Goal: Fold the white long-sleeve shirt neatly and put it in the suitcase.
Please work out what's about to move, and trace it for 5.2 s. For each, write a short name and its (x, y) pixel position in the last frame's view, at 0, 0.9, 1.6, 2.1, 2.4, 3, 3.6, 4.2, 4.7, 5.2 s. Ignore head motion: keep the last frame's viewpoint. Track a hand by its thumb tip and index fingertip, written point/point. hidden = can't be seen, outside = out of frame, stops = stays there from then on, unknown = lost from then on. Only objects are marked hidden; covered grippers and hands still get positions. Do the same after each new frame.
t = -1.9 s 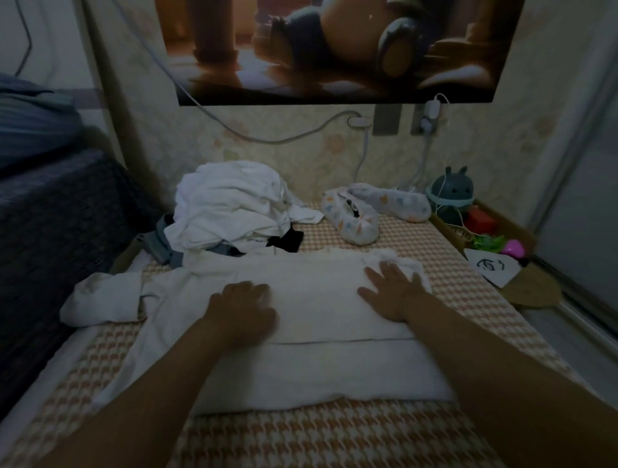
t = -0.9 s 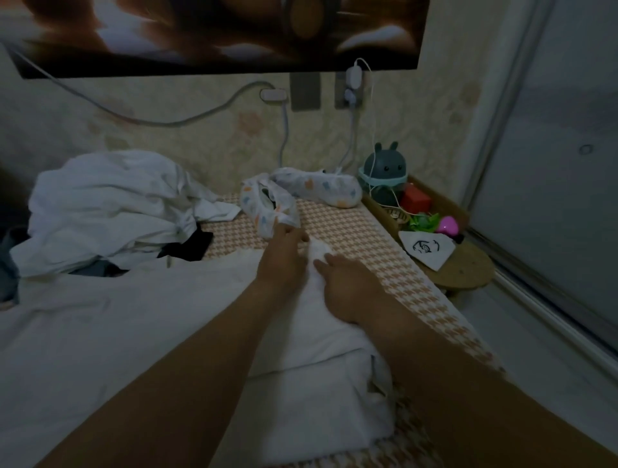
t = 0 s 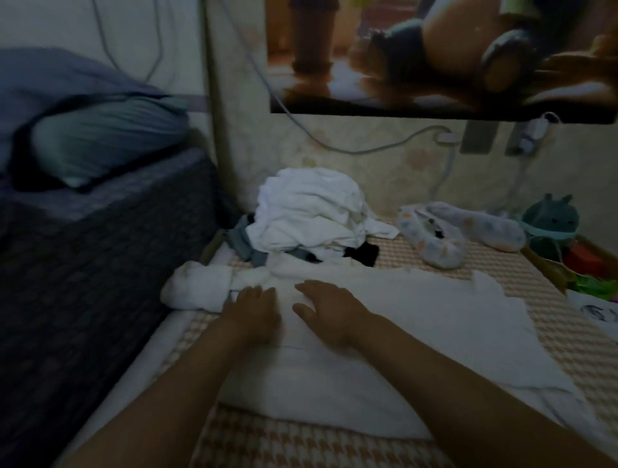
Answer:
white long-sleeve shirt: (372, 343) (336, 335) (370, 347) (370, 349) (366, 351) (366, 349) (364, 349) (368, 347) stops
left hand: (278, 311)/(271, 288) (190, 270)/(189, 271) (317, 305)/(330, 280) (267, 294)/(274, 285) (262, 329)/(274, 324) (278, 272)/(280, 273) (273, 317)/(275, 286) (265, 359)/(273, 337) (277, 368)/(277, 364) (331, 319)/(342, 310)
right hand: (294, 305)/(297, 280) (253, 281)/(245, 245) (434, 306)/(438, 289) (378, 285)/(370, 288) (345, 302)/(343, 295) (365, 275)/(368, 288) (364, 315)/(359, 299) (380, 343)/(358, 307) (370, 352)/(402, 333) (386, 361)/(399, 351)

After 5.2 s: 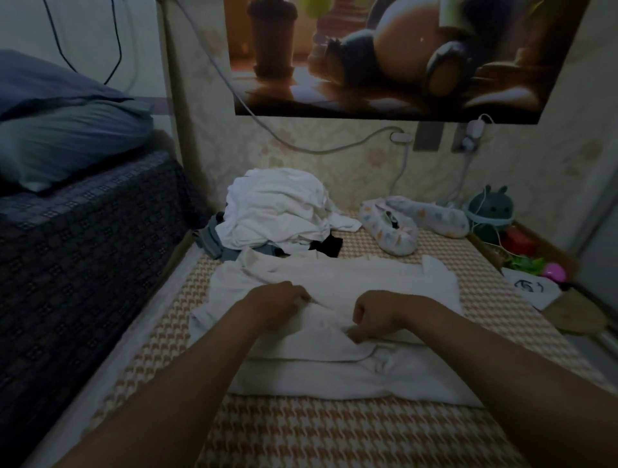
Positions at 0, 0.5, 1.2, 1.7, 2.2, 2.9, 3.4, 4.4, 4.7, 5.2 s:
white long-sleeve shirt: (333, 326) (339, 324) (331, 326) (335, 325) (328, 325) (336, 319) (342, 323) (304, 323) (305, 325) (301, 331)
left hand: (298, 305)/(308, 297) (287, 261)/(288, 247) (229, 307)/(238, 305) (284, 291)/(288, 278) (369, 314)/(367, 284) (428, 338)/(428, 318) (469, 353)/(492, 347) (331, 322)/(344, 325) (362, 335)/(358, 304) (342, 287)/(337, 269)
right hand: (346, 336)/(359, 327) (381, 248)/(380, 238) (361, 307)/(341, 284) (384, 299)/(386, 279) (395, 294)/(391, 275) (455, 333)/(434, 317) (449, 308)/(438, 281) (339, 292)/(336, 269) (348, 290)/(355, 264) (348, 286)/(357, 262)

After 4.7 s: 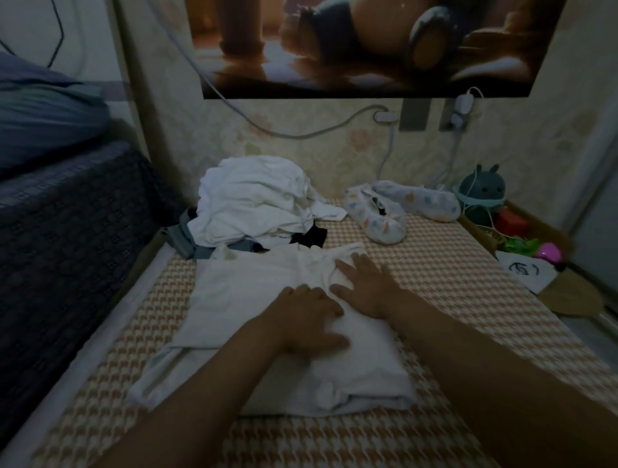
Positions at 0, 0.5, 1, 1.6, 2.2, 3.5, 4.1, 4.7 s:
white long-sleeve shirt: (285, 328) (282, 333) (277, 328) (282, 324) (273, 330) (346, 331) (338, 334) (337, 327)
left hand: (345, 337)/(341, 302) (325, 283)/(320, 263) (344, 396)/(319, 315) (193, 342)/(191, 320) (186, 340)/(179, 337) (345, 377)/(335, 320) (328, 276)/(306, 253) (340, 401)/(326, 364)
right hand: (331, 286)/(338, 257) (332, 281)/(341, 254) (323, 357)/(324, 309) (241, 314)/(223, 292) (243, 308)/(228, 296) (366, 271)/(359, 248) (340, 284)/(338, 261) (363, 379)/(338, 319)

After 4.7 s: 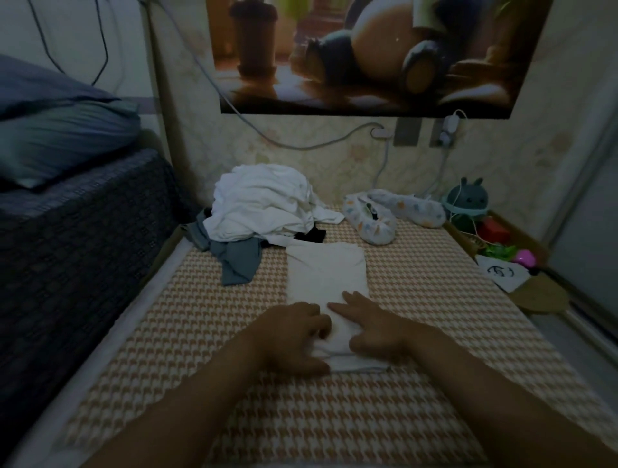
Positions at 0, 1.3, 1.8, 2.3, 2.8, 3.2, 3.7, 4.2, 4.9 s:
white long-sleeve shirt: (328, 304) (335, 325) (332, 315) (327, 315) (335, 317) (328, 311) (327, 310) (332, 309) (315, 310)
left hand: (328, 359)/(319, 332) (313, 327)/(322, 322) (349, 337)/(348, 311) (333, 333)/(324, 297) (311, 304)/(298, 312) (300, 280)/(285, 277) (281, 279)/(278, 297) (295, 281)/(284, 285) (276, 313)/(274, 324)
right hand: (348, 344)/(331, 300) (370, 332)/(383, 341) (360, 286)/(369, 279) (345, 325)/(345, 299) (364, 316)/(363, 285) (349, 281)/(362, 275) (357, 275)/(366, 288) (373, 277)/(376, 283) (321, 281)/(318, 277)

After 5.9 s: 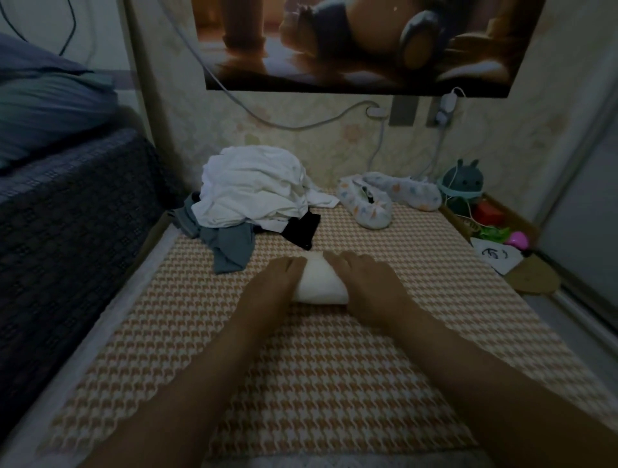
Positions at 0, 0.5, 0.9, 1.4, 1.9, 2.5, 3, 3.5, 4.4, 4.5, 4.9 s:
white long-sleeve shirt: (321, 280) (319, 304) (327, 315) (366, 351) (434, 354) (441, 354) (486, 329) outside outside outside outside
left hand: (293, 298)/(299, 260) (308, 272)/(289, 275) (323, 290)/(296, 279) (338, 331)/(336, 296) (388, 346)/(392, 336) (418, 369)/(393, 309) (453, 352)/(427, 306) outside outside outside outside
right hand: (341, 300)/(332, 249) (328, 279)/(327, 270) (326, 290)/(325, 275) (357, 361)/(349, 306) (423, 370)/(429, 323) (433, 355)/(420, 324) (462, 335)/(459, 309) outside outside outside outside

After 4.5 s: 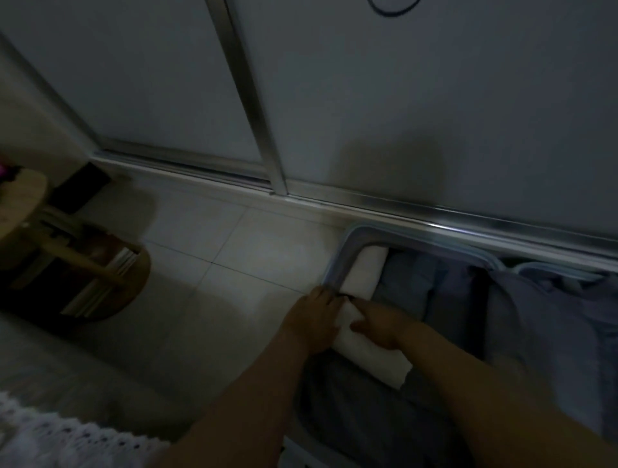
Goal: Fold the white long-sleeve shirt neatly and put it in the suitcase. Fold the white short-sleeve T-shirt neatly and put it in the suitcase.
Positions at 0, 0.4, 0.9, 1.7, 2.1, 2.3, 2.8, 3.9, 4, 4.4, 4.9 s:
white long-sleeve shirt: (365, 345) (364, 337) (363, 327) outside hidden hidden hidden hidden hidden hidden hidden
left hand: (339, 331)/(339, 302) (331, 355)/(341, 325) (351, 343)/(349, 303) outside unknown
right hand: (349, 324)/(348, 297) (365, 331)/(364, 322) (354, 352)/(360, 308) outside/(18, 245) unknown

